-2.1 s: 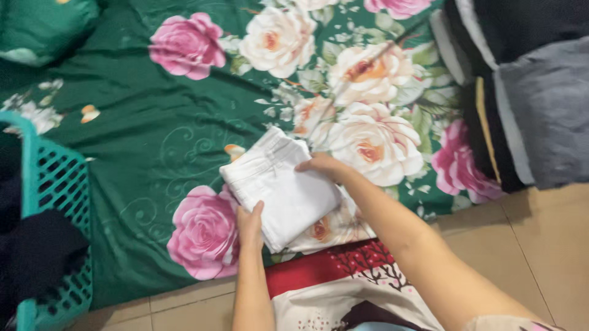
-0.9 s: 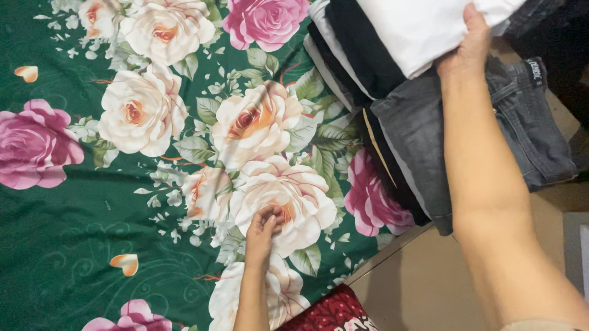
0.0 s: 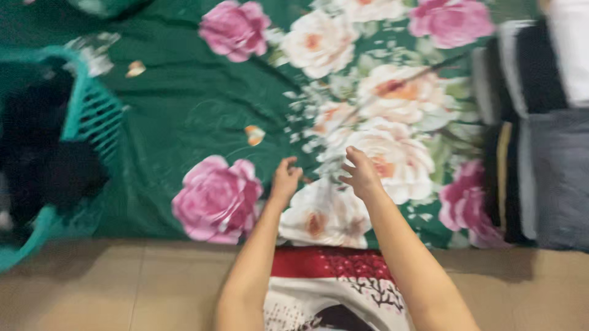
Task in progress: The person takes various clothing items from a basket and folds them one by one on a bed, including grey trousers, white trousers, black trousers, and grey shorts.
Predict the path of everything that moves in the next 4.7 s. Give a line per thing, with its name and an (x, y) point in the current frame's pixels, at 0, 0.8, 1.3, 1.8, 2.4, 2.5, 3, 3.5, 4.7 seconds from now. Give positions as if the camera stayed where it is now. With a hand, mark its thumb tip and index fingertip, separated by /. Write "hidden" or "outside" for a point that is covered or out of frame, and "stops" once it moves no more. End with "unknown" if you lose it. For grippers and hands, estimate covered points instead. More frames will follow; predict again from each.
black trousers: (60, 171) outside (206, 174) (264, 212) (284, 213) (282, 209) (264, 195) (250, 185) (258, 191)
left hand: (296, 171)/(291, 162) (0, 176)/(7, 162) (343, 219)/(350, 206) (261, 235)/(245, 208) (267, 231)/(254, 211) (262, 246)/(247, 218) (261, 245)/(244, 214) (257, 239)/(240, 210) (252, 222)/(230, 207)
right hand: (353, 150)/(352, 147) (279, 164)/(278, 168) (345, 155)/(334, 122) (356, 212)/(359, 187) (314, 257)/(301, 231) (331, 237)/(317, 215) (341, 216)/(331, 198) (330, 181)/(320, 162) (312, 157)/(301, 139)

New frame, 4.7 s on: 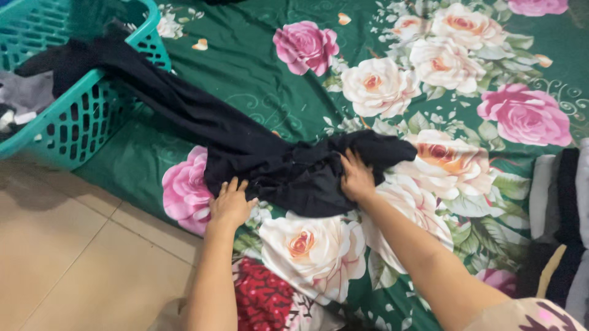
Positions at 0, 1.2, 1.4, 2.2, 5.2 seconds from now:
black trousers: (271, 165) (314, 159) (327, 168) (354, 171) (335, 89)
left hand: (254, 203)/(244, 180) (154, 161)/(161, 106) (104, 171)/(100, 100) (71, 219)/(48, 201) (193, 156)/(193, 138)
right hand: (343, 177)/(340, 155) (454, 117)/(453, 102) (521, 111)/(518, 95) (581, 90)/(563, 88) (533, 45)/(550, 36)

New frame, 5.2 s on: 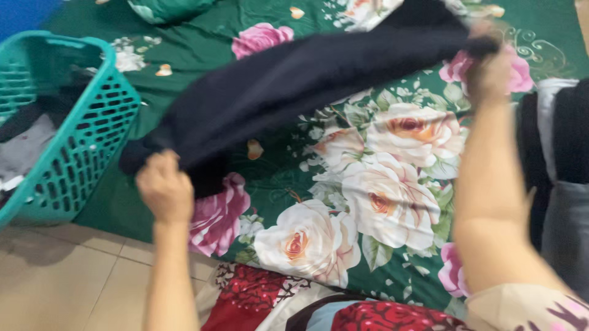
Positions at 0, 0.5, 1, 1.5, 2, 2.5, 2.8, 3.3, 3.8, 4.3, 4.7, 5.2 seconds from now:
black trousers: (299, 81) (312, 140) (312, 150) (318, 150) (323, 146) (327, 144) (326, 143) (325, 150) (324, 150) (323, 152) stops
left hand: (177, 171)/(172, 154) (253, 201)/(251, 191) (231, 187)/(231, 188) (164, 181)/(170, 172) (180, 140)/(178, 143) (171, 189)/(177, 179) (167, 174)/(174, 167) (131, 237)/(139, 223) (125, 241)/(115, 244) (116, 258)/(114, 264) (134, 228)/(120, 229) (263, 144)/(259, 143)
right hand: outside (451, 121)/(463, 119) (400, 124)/(417, 120) (393, 134)/(414, 127) stops

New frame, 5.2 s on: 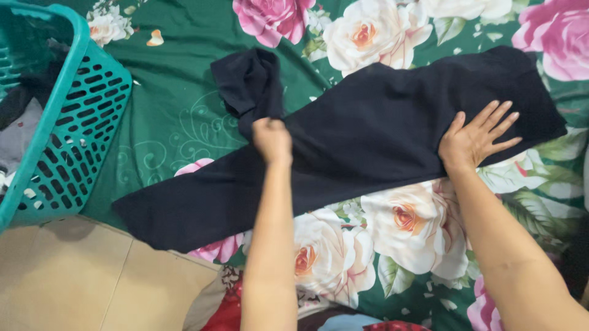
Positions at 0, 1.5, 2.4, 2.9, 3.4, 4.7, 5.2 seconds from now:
black trousers: (345, 138) (350, 136) (344, 140) (336, 142) (287, 207) (348, 158) (337, 169)
left hand: (276, 124)/(271, 121) (149, 216)/(156, 209) (154, 240)/(163, 242) (155, 239)/(158, 221) (7, 256)/outside (257, 195)/(245, 190) (375, 223)/(344, 173)
right hand: (458, 114)/(497, 102) (466, 122)/(499, 95) (393, 190)/(394, 158) (368, 203)/(354, 174) (282, 238)/(274, 220) (458, 123)/(474, 110) (445, 151)/(450, 132)

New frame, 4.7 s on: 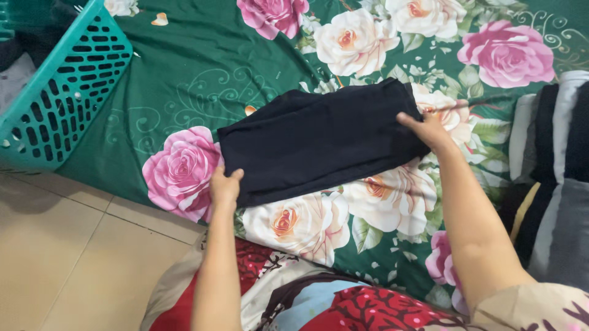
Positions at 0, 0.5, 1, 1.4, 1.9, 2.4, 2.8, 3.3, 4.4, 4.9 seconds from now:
black trousers: (320, 143) (315, 140) (263, 150) (269, 151) (289, 146) (302, 156) (299, 160) (302, 162) (305, 159) (308, 156)
left hand: (239, 169)/(227, 165) (344, 183)/(322, 138) (292, 170)/(286, 165) (278, 197)/(273, 197) (270, 159)/(266, 153) (269, 162)/(258, 160) (266, 162)/(253, 160) (266, 162)/(250, 160) (267, 161)/(251, 158) (270, 162)/(243, 146)
right hand: (402, 121)/(412, 115) (395, 127)/(397, 117) (271, 125)/(269, 100) (264, 120)/(267, 92) (296, 112)/(307, 106) (326, 123)/(333, 113) (313, 129)/(307, 122) (309, 147)/(298, 138) (313, 109)/(328, 104) (315, 110)/(319, 89)

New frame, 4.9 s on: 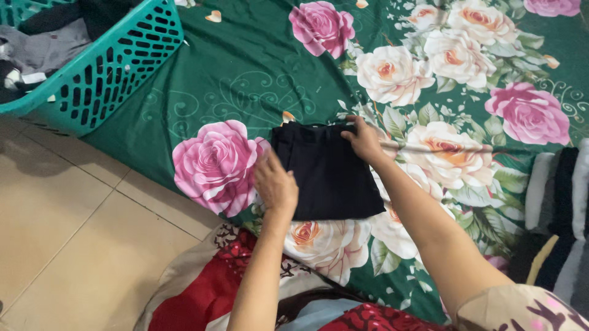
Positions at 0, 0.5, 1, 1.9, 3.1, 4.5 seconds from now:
black trousers: (326, 173) (330, 166) (328, 163) (321, 179) (305, 202) outside
left hand: (295, 169)/(273, 148) (327, 156)/(318, 131) (314, 142)/(304, 122) (296, 161)/(282, 156) (276, 187)/(276, 181) outside
right hand: (343, 132)/(351, 114) (336, 157)/(344, 128) (353, 140)/(364, 125) (363, 161)/(369, 163) (341, 182)/(352, 189) outside

